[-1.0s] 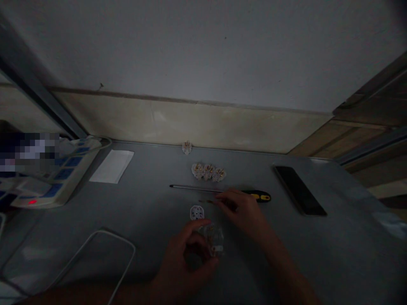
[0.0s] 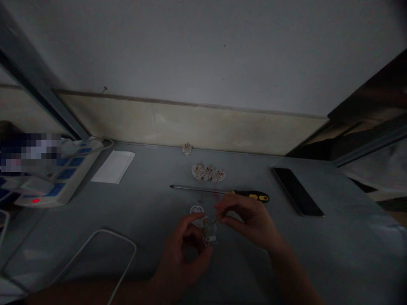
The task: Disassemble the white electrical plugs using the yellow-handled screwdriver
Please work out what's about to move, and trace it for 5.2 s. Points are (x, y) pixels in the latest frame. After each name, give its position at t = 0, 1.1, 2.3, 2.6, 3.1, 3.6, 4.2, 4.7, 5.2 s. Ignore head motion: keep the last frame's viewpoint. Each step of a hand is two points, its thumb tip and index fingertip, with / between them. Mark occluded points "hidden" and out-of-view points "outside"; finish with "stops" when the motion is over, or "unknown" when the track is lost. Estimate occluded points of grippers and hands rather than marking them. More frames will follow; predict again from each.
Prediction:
clear plastic plug body: (209, 231) (208, 230) (215, 207) (220, 197) (210, 206) (205, 211) (206, 212) (206, 208) (204, 208)
white plug cover: (196, 210) (196, 210) (196, 210) (198, 215) (195, 207) (198, 212) (200, 212) (200, 209) (197, 201)
left hand: (208, 248)/(205, 219) (208, 245)/(203, 215) (195, 232)/(201, 205) (196, 237)/(199, 207) (198, 222)/(197, 199) (200, 226)/(202, 201) (201, 228)/(202, 200) (198, 229)/(201, 198) (202, 209)/(200, 197)
right hand: (219, 218)/(215, 214) (218, 222)/(212, 230) (227, 209)/(209, 191) (227, 198)/(219, 184) (212, 211)/(209, 197) (205, 214)/(207, 204) (203, 214)/(208, 207) (203, 212)/(203, 202) (201, 215)/(202, 196)

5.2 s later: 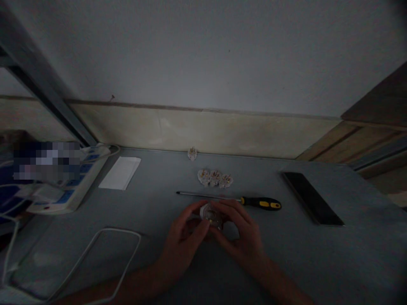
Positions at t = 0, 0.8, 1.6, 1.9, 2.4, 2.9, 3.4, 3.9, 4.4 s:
clear plastic plug body: (212, 217) (215, 220) (214, 227) (216, 228) (216, 236) (209, 235) (211, 238) (214, 241) (210, 238)
white plug cover: (206, 211) (209, 210) (214, 219) (216, 221) (216, 230) (210, 226) (212, 230) hidden hidden
left hand: (211, 218)/(208, 205) (211, 220)/(210, 203) (214, 229)/(215, 214) (214, 230)/(223, 215) (212, 238)/(216, 231) (207, 233)/(207, 228) (214, 235)/(209, 231) (211, 227)/(213, 230) (218, 263)/(217, 231)
right hand: (210, 225)/(210, 204) (218, 233)/(217, 202) (214, 237)/(217, 243) (234, 225)/(220, 224) (215, 236)/(223, 243) (210, 248)/(213, 245) (209, 251)/(217, 253) (246, 208)/(241, 228) (262, 188)/(259, 201)

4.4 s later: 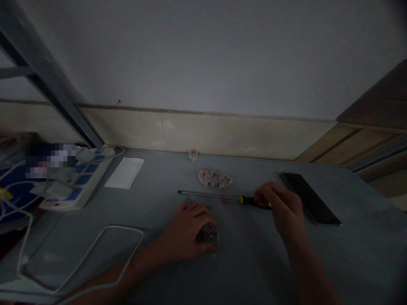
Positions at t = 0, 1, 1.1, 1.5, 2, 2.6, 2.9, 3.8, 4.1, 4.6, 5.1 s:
yellow and black screwdriver: (236, 199) (238, 191) (252, 185) (310, 158) (313, 171) (295, 180) (296, 180) (294, 184) (295, 184) (280, 182) (279, 181)
small screw: hidden hidden hidden hidden (210, 206) (207, 218) (207, 218) (207, 223) (205, 221) (207, 224) (209, 229)
left hand: (218, 258)/(217, 229) (207, 211)/(208, 214) (207, 211)/(208, 215) (203, 210)/(208, 213) (206, 211)/(209, 210) (206, 219)/(205, 217) (206, 219)/(205, 220) (204, 221)/(205, 223) (206, 222)/(205, 224) (207, 223)/(206, 226) (212, 227)/(210, 228)
right hand: (260, 186)/(257, 199) (261, 201)/(266, 187) (283, 174)/(286, 167) outside outside/(398, 100) outside/(379, 87) outside/(379, 87) outside/(379, 81) outside/(379, 74) (363, 101)/(332, 94) (354, 96)/(326, 91)

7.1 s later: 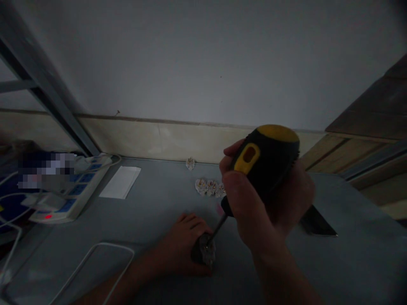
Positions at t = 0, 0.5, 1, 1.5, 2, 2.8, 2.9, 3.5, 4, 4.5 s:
clear plastic plug body: (208, 249) (208, 250) (208, 249) (206, 236) (205, 224) stops
yellow and black screwdriver: (227, 213) (240, 208) hidden (246, 202) (238, 179) (253, 183) (251, 181) (240, 179) (241, 174) (244, 175)
left hand: (217, 275)/(216, 238) (211, 276)/(212, 238) (211, 277)/(214, 239) (206, 259)/(211, 222) (200, 243)/(207, 210) (201, 240)/(208, 214) stops
right hand: (217, 167)/(238, 169) (309, 128)/(257, 120) unknown

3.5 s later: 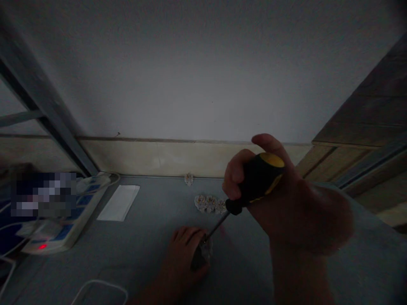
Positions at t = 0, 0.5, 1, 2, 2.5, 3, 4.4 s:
yellow and black screwdriver: (230, 212) (232, 205) (234, 205) (234, 208) (231, 205) (227, 201) (229, 202)
right hand: (301, 185)/(262, 146) (278, 166)/(268, 144) (289, 168)/(273, 147) (261, 165)/(271, 150) (251, 176)/(276, 153) (251, 169)/(264, 146) (264, 163)/(251, 143)

